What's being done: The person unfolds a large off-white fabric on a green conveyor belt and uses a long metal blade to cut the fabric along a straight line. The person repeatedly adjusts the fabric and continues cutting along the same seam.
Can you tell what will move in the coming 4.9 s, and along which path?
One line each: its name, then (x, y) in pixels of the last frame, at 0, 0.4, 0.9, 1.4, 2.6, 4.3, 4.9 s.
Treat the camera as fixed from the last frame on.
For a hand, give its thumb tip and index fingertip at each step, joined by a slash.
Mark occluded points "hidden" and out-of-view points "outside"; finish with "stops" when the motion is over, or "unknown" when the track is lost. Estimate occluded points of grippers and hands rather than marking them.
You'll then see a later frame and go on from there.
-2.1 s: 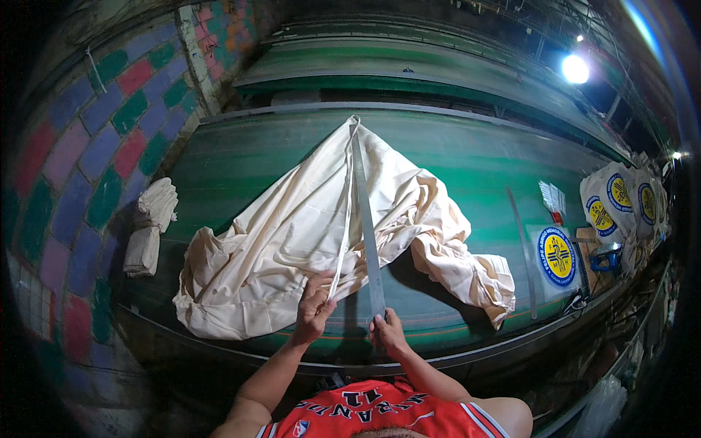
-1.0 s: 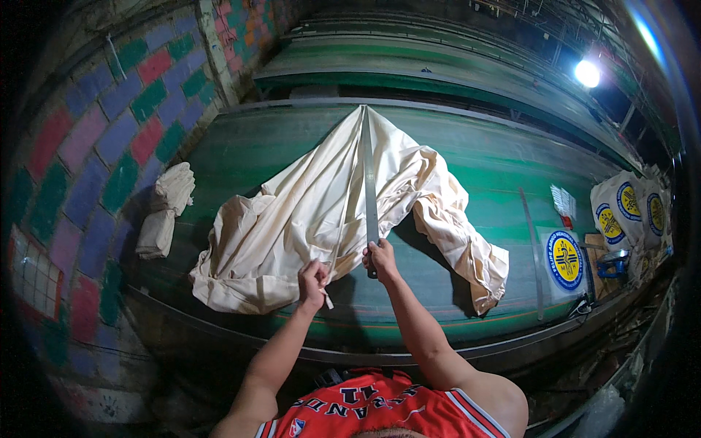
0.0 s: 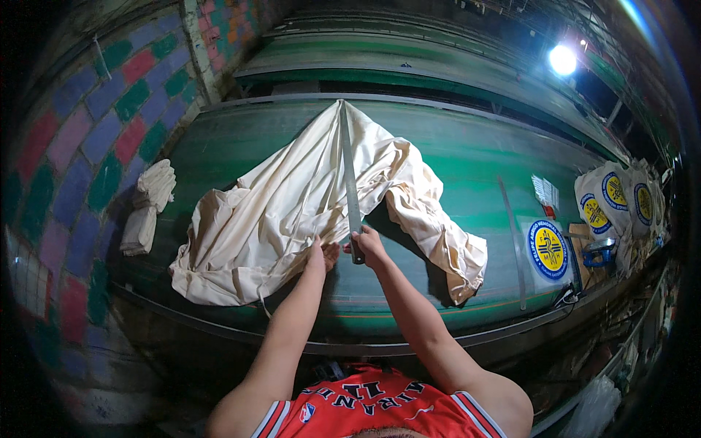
large off-white fabric: (323, 197) (327, 208) (321, 218) (329, 221) (329, 215) (336, 206) (334, 220)
long metal ruler blade: (349, 178) (348, 180) (339, 190) stops
left hand: (317, 235)/(329, 244) (347, 288)/(353, 280) (335, 333)/(341, 330) (319, 286)/(320, 284) (270, 248)/(288, 243) (369, 249)/(372, 249) (378, 286)/(380, 284)
right hand: (353, 232)/(351, 231) (352, 232)/(349, 232) (358, 259)/(360, 254) (402, 262)/(406, 253) (392, 227)/(394, 221) (392, 226)/(390, 226) (378, 293)/(383, 282)

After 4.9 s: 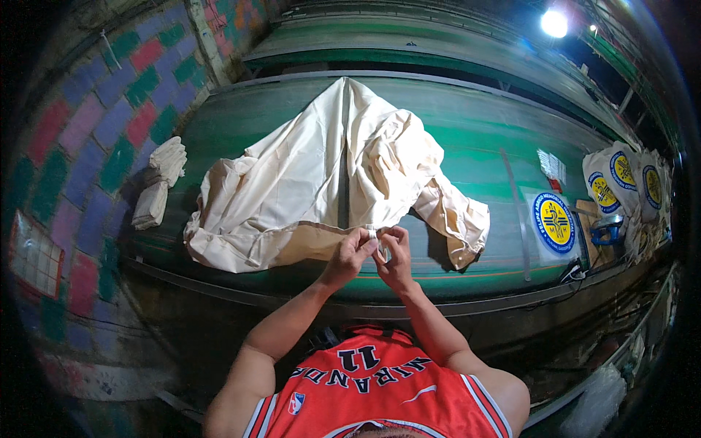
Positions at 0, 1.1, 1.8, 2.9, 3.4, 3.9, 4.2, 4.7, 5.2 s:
large off-white fabric: (331, 177) (295, 228) (264, 248) (310, 203) (320, 190) (322, 196) (328, 202) stops
left hand: (373, 240)/(375, 239) (275, 352)/(277, 351) (216, 424)/(220, 412) (253, 302)/(254, 292) (275, 259)/(276, 246) (230, 253)/(236, 250) (229, 258)/(231, 254) (265, 263)/(271, 250) (260, 275)/(269, 272)
right hand: (376, 251)/(379, 238) (374, 316)/(361, 313) (403, 267)/(389, 257) (374, 294)/(375, 296) (398, 231)/(413, 219) (457, 245)/(456, 244) (477, 288)/(479, 284) (443, 273)/(453, 273) (437, 264)/(443, 261)

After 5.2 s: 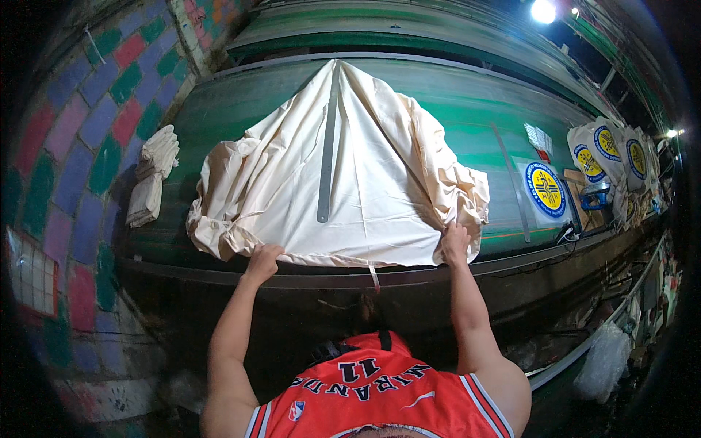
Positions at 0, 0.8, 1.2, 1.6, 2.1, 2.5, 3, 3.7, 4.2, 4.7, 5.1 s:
long metal ruler blade: (329, 142) (329, 142) (329, 130) (328, 126) (343, 131) (360, 128) (357, 125) (357, 125) (352, 128) (350, 128) (346, 135)
left hand: (273, 258)/(282, 253) (290, 245)/(291, 239) (325, 216)/(309, 212) (324, 216)/(307, 210) (336, 210)/(335, 210) (311, 201)/(308, 199) (332, 226)/(326, 218) (243, 214)/(236, 210) (307, 223)/(300, 221) (301, 262)/(305, 259) (293, 273)/(295, 271)
right hand: (444, 231)/(450, 227) (429, 242)/(431, 238) (363, 236)/(364, 234) (336, 219)/(336, 219) (343, 202)/(342, 207) (377, 198)/(377, 194) (369, 178)/(369, 177) (370, 177)/(371, 176) (361, 179)/(362, 178) (357, 179)/(356, 175) (367, 192)/(366, 189)

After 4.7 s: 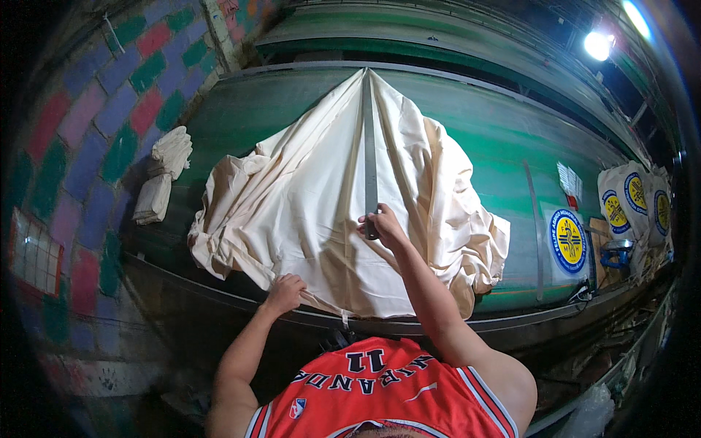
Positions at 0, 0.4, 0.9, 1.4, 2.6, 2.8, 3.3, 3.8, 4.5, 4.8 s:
large off-white fabric: (350, 203) (350, 206) (348, 206) (347, 206) (343, 206) (339, 206) (327, 197) (289, 187) (305, 190) (317, 190)
left hand: (299, 293)/(303, 290) (290, 301)/(293, 299) (283, 299)/(292, 288) (284, 295)/(290, 293) (285, 288)/(291, 271) (265, 252)/(264, 246) (225, 194)/(205, 178) (164, 187)/(165, 187) (197, 197)/(187, 187) (257, 216)/(257, 208)
right hand: (369, 214)/(370, 208) (379, 227)/(379, 222) (438, 236)/(452, 237) (418, 273)/(420, 257) (380, 270)/(379, 262) (371, 264)/(370, 259) (341, 248)/(341, 248) (295, 248)/(297, 248) (315, 259)/(316, 257) (364, 252)/(368, 249)

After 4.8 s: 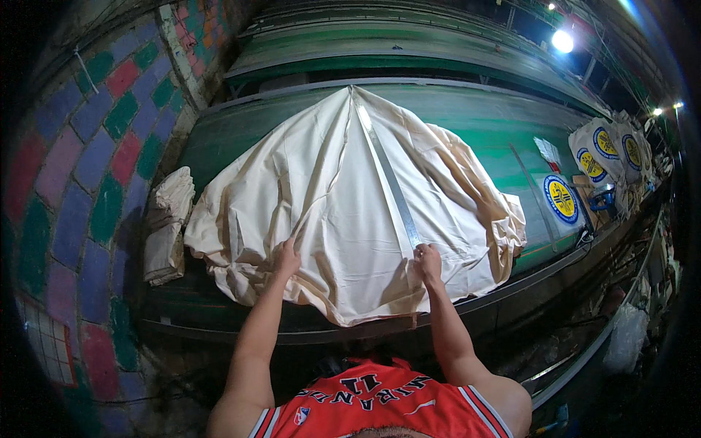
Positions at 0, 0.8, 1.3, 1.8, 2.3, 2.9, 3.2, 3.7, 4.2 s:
large off-white fabric: (353, 208) (351, 208) (338, 206) (339, 205) (335, 205) (337, 205) (342, 206) stops
long metal ruler blade: (391, 175) (387, 169) (385, 165) (386, 165) (383, 164) (375, 172) (375, 172) (375, 172) (381, 169)
left hand: (294, 248)/(291, 240) (266, 236)/(267, 238) (202, 229)/(196, 226) (218, 218)/(214, 216) (205, 203)/(214, 203) (262, 233)/(266, 225) (241, 196)/(239, 198) (246, 180)/(250, 185) (240, 202)/(239, 196)
right hand: (415, 253)/(416, 250) (408, 243)/(419, 238) (415, 240)/(428, 232) (418, 243)/(429, 236) (416, 242)/(426, 235) (352, 251)/(355, 245) (305, 262)/(305, 253) (345, 252)/(345, 245) (411, 247)/(421, 243)

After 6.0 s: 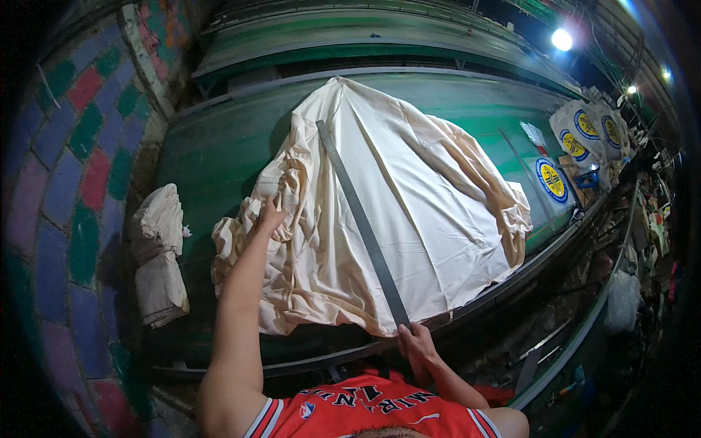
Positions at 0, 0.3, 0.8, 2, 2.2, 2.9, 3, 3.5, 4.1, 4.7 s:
large off-white fabric: (370, 208) (370, 206) (375, 209) (353, 208) (352, 206) (351, 206) (352, 206) (354, 202) stops
long metal ruler blade: (361, 224) (362, 234) (365, 239) (308, 226) (303, 218) (290, 218) (291, 214) (287, 198) (293, 206) (288, 197)
left hand: (287, 212)/(272, 199) (278, 205)/(266, 190) (292, 193)/(291, 189) (264, 274)/(254, 259) (263, 275)/(253, 260) (274, 306)/(276, 289) (278, 304)/(277, 290) (273, 331)/(271, 330) (288, 338)/(290, 324) (283, 345)/(286, 340)
right hand: (401, 325)/(400, 334) (410, 345)/(408, 351) (415, 349)/(414, 357) (350, 297)/(351, 298) (335, 275)/(338, 279) (315, 276)/(319, 280) (320, 280)/(323, 284) (301, 233)/(302, 239) (308, 251)/(310, 255) (296, 236)/(298, 240)

